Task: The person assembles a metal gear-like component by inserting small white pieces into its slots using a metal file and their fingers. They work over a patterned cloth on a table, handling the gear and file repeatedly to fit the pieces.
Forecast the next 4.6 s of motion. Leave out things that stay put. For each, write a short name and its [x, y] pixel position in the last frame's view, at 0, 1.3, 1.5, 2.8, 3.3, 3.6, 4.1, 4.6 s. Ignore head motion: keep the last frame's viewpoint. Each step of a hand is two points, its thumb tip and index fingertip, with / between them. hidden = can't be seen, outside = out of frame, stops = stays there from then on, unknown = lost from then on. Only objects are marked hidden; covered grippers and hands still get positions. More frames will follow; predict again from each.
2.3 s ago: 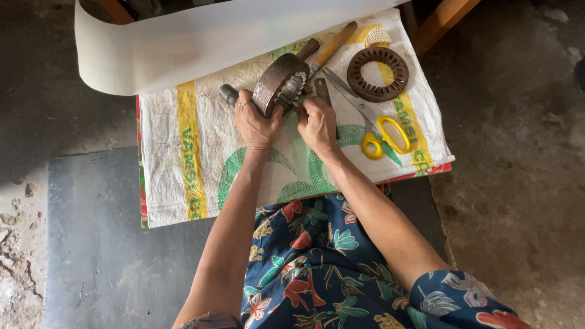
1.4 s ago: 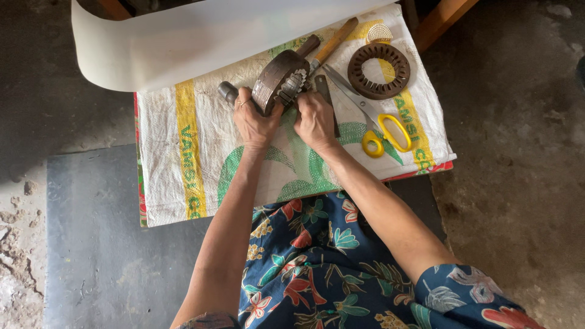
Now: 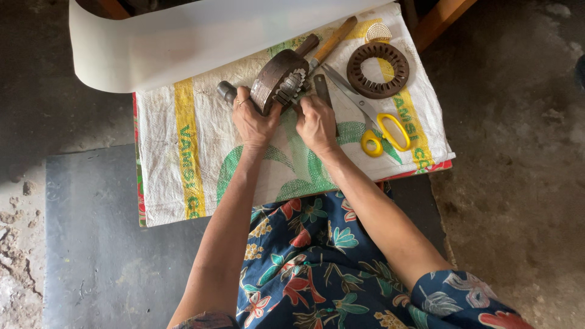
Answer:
right hand: [311, 109]/[303, 103] [313, 108]/[304, 109] [309, 105]/[303, 109] [288, 107]/[297, 63] [288, 108]/[301, 65] [288, 103]/[301, 69] stops

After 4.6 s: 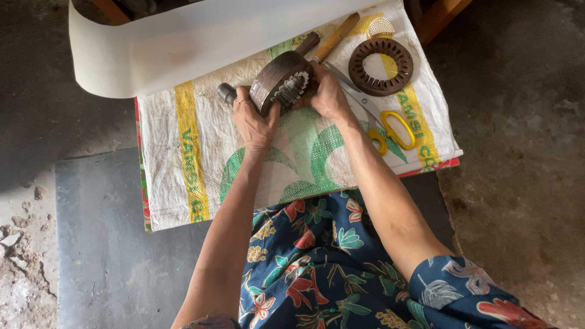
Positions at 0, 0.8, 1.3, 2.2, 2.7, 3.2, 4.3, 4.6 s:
thick metal stator ring with white slot inserts: [282, 82] [282, 83] [283, 81] [282, 95] [295, 97] [299, 97] [283, 83] [281, 83]
yellow-handled scissors: [374, 113] [374, 113] [382, 115] [384, 116] [383, 114] [382, 114] [370, 127] [364, 126]
left hand: [272, 102]/[253, 94] [282, 107]/[261, 100] [287, 100]/[249, 81] [274, 77]/[299, 71] [283, 85]/[280, 75] [280, 101]/[287, 90] [288, 78]/[267, 76] [287, 77]/[265, 72]
right hand: [292, 103]/[300, 68] [334, 74]/[337, 54] [351, 87]/[346, 80] [346, 96]/[360, 91] [349, 100]/[358, 83] [351, 98]/[355, 84] [333, 111]/[327, 104] [327, 117]/[315, 104]

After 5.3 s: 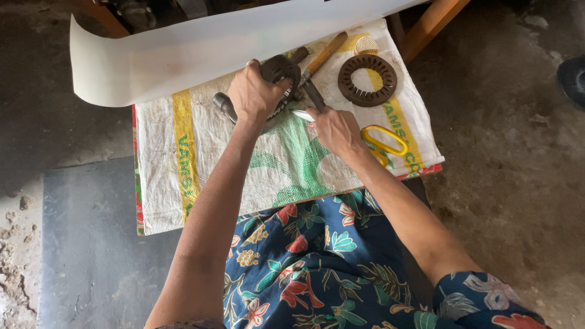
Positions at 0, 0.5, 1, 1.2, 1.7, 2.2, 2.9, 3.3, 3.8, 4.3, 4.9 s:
yellow-handled scissors: [357, 133] [355, 135] [354, 135] [353, 135] [353, 132] [350, 137] [353, 138] [351, 136] [347, 136] stops
right hand: [323, 116]/[314, 108] [316, 115]/[307, 103] [317, 114]/[309, 105] [318, 114]/[310, 104] [321, 118]/[318, 118] [308, 119]/[304, 102] [322, 124]/[308, 107] [317, 116]/[304, 104] [314, 115]/[301, 101] [308, 117]/[300, 110] [303, 121]/[301, 108]

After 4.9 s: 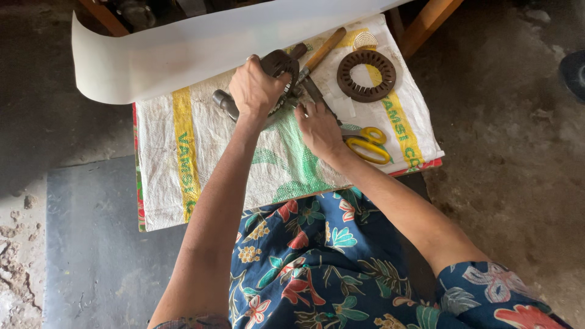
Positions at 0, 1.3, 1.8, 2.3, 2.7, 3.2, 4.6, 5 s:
left hand: [279, 75]/[260, 71] [279, 75]/[258, 70] [280, 75]/[259, 71] [281, 75]/[258, 68] [282, 77]/[257, 68] [280, 72]/[258, 67] [283, 62]/[276, 73] [284, 64]/[280, 70]

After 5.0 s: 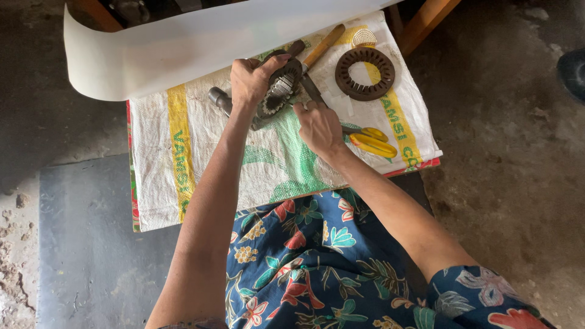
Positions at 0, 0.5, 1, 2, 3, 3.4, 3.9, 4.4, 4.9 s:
yellow-handled scissors: [347, 132] [341, 134] [350, 138] [345, 137] [340, 138] [348, 129] [347, 122] [366, 128] [360, 129]
left hand: [281, 60]/[277, 66] [281, 59]/[271, 70] [278, 59]/[268, 64] [275, 59]/[268, 73] [270, 60]/[266, 74] [271, 61]/[265, 82] [271, 60]/[267, 79] [269, 65]/[268, 76] [266, 71]/[267, 78]
right hand: [311, 117]/[303, 107] [306, 117]/[297, 102] [313, 111]/[304, 105] [306, 112]/[299, 106] [305, 121]/[298, 108] [310, 112]/[305, 115] [313, 108]/[305, 104] [323, 106]/[320, 105] [323, 109]/[320, 109]

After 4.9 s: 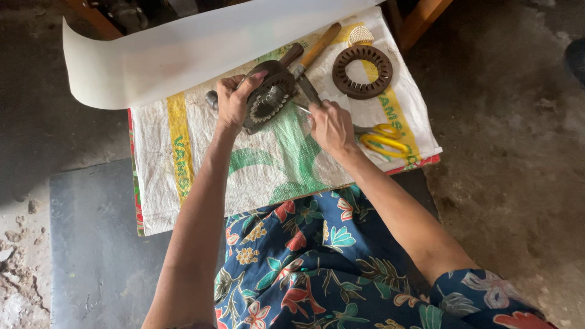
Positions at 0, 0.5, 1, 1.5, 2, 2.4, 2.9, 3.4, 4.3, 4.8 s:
right hand: [319, 112]/[316, 112] [283, 124]/[284, 112] [283, 126]/[282, 112] [283, 122]/[282, 111] [284, 122]/[282, 112] [284, 122]/[282, 112] [285, 123]/[283, 112] [287, 121]/[284, 112] stops

